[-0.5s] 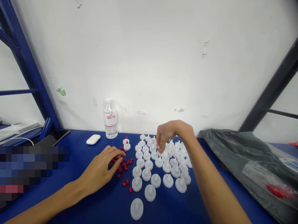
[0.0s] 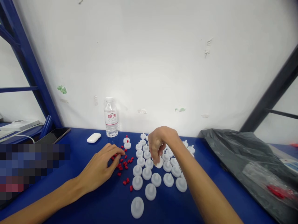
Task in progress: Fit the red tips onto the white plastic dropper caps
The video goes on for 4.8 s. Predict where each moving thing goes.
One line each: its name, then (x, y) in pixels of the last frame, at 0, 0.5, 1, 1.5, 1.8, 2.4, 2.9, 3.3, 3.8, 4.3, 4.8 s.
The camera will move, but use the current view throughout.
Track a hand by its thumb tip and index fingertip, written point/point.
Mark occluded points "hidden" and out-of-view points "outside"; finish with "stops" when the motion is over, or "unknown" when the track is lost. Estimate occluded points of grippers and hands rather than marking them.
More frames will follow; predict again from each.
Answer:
white plastic dropper cap: (159, 163) (159, 170) (158, 170) (159, 171) (159, 176) stops
white plastic dropper cap: (128, 146) (128, 146) (128, 146) (128, 146) (128, 146) (127, 141) (144, 161) (142, 164) (165, 150) (160, 161) (158, 164)
left hand: (121, 155)/(125, 156) (120, 155)/(124, 157) (119, 154)/(124, 156) (119, 155)/(124, 158) (119, 153)/(124, 156) (131, 143)/(129, 142) (140, 156)/(138, 157) (132, 158)/(128, 171) (126, 152)/(130, 153) (127, 157)/(130, 159) (127, 156)/(130, 159)
right hand: (160, 168)/(154, 159) (158, 167)/(153, 163) (157, 158)/(154, 160) (159, 164)/(159, 169) (160, 160)/(160, 164) (158, 151)/(161, 159) (143, 168)/(141, 149) (145, 168)/(140, 155) (163, 148)/(161, 147) (161, 161)/(159, 161) (160, 164)/(157, 166)

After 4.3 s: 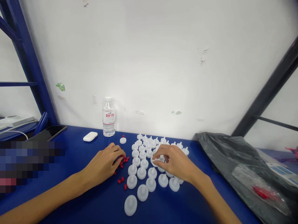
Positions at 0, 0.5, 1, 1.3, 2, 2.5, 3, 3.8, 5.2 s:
white plastic dropper cap: (155, 161) (153, 164) (153, 165) (153, 166) (153, 168) hidden hidden hidden hidden
white plastic dropper cap: (123, 141) (123, 141) (123, 141) (123, 141) (129, 140) (137, 162) (138, 164) (141, 159) (160, 149)
left hand: (123, 156)/(126, 159) (123, 156)/(126, 158) (122, 152)/(128, 144) (123, 146)/(128, 138) (128, 137)/(131, 138) (134, 159)/(138, 153) (134, 157)/(125, 171) (136, 152)/(122, 167) (126, 158)/(129, 160)
right hand: (155, 161)/(154, 161) (155, 164)/(152, 166) (155, 163)/(151, 168) (155, 163)/(149, 168) (154, 156)/(150, 149) (135, 173)/(135, 154) (138, 168)/(134, 156) (139, 165)/(136, 155) (158, 149)/(158, 147)

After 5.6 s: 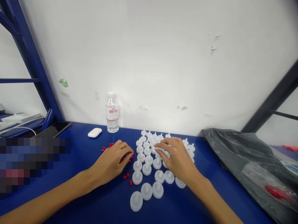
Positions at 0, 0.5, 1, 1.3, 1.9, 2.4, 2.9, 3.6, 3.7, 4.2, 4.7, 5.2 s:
white plastic dropper cap: (136, 201) (136, 201) (136, 201) (138, 192) (139, 189) (139, 191) (139, 190) (142, 185) stops
white plastic dropper cap: (147, 191) (147, 191) (147, 191) (148, 187) (149, 185) (149, 185) (149, 185) (152, 184) stops
white plastic dropper cap: (137, 177) (137, 177) (137, 177) (137, 177) hidden hidden hidden (135, 172) (135, 173) (135, 176) (135, 175) (132, 169)
left hand: (132, 154)/(133, 157) (135, 162)/(139, 161) (139, 216)/(150, 186) (143, 204)/(147, 186) (139, 194)/(148, 182) (131, 189)/(134, 190) (136, 198)/(136, 195) (139, 189)/(139, 189) (138, 184)/(138, 186) (128, 161)/(127, 163) (129, 186)/(137, 171) (123, 173)/(138, 164)
right hand: (158, 149)/(155, 148) (157, 153)/(152, 153) (157, 153)/(152, 156) (156, 154)/(153, 157) (157, 153)/(150, 152) (162, 154)/(150, 151) (160, 152)/(153, 151) (162, 149)/(154, 147) (161, 148)/(154, 146) (167, 144)/(162, 141) (165, 145)/(159, 143) (164, 147)/(157, 144)

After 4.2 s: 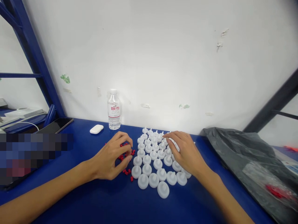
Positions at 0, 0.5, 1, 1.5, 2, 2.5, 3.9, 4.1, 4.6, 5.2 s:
white plastic dropper cap: (136, 172) (136, 171) (134, 166) (139, 167) stops
left hand: (129, 157)/(129, 159) (131, 181)/(139, 168) (125, 168)/(139, 161) (129, 166)/(141, 159) (133, 155)/(141, 142) (133, 155)/(142, 143) (111, 126)/(119, 131) stops
right hand: (169, 141)/(163, 138) (166, 143)/(161, 140) (166, 144)/(159, 141) (169, 140)/(164, 137) (186, 134)/(184, 134) (182, 135)/(180, 135) (194, 133)/(189, 134) (193, 133)/(188, 134) (190, 131)/(185, 132) (188, 133)/(184, 132)

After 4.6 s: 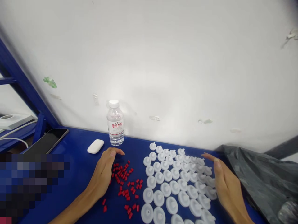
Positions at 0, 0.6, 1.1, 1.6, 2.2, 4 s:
clear plastic water bottle: (115, 123) (115, 123) (115, 123) (115, 123) (115, 123) (143, 174)
right hand: (216, 163)/(205, 157) (212, 164)/(204, 157) (208, 165)/(201, 156) (204, 169)/(202, 151) (207, 168)/(202, 151) unknown

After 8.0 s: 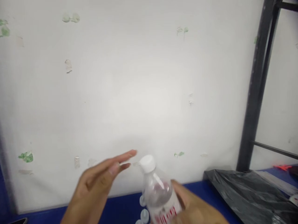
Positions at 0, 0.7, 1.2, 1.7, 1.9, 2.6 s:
clear plastic water bottle: (160, 196) (167, 176) (167, 185) (164, 186) (164, 188) (170, 190)
left hand: (117, 168)/(126, 163) (114, 166)/(121, 170) (122, 166)/(126, 178) (122, 164)/(126, 178) (118, 168)/(122, 181) (133, 173)/(135, 182)
right hand: outside/(156, 201) (168, 193)/(166, 169) (173, 203)/(164, 177) (168, 205)/(162, 178) (167, 204)/(161, 180) (175, 164)/(174, 165)

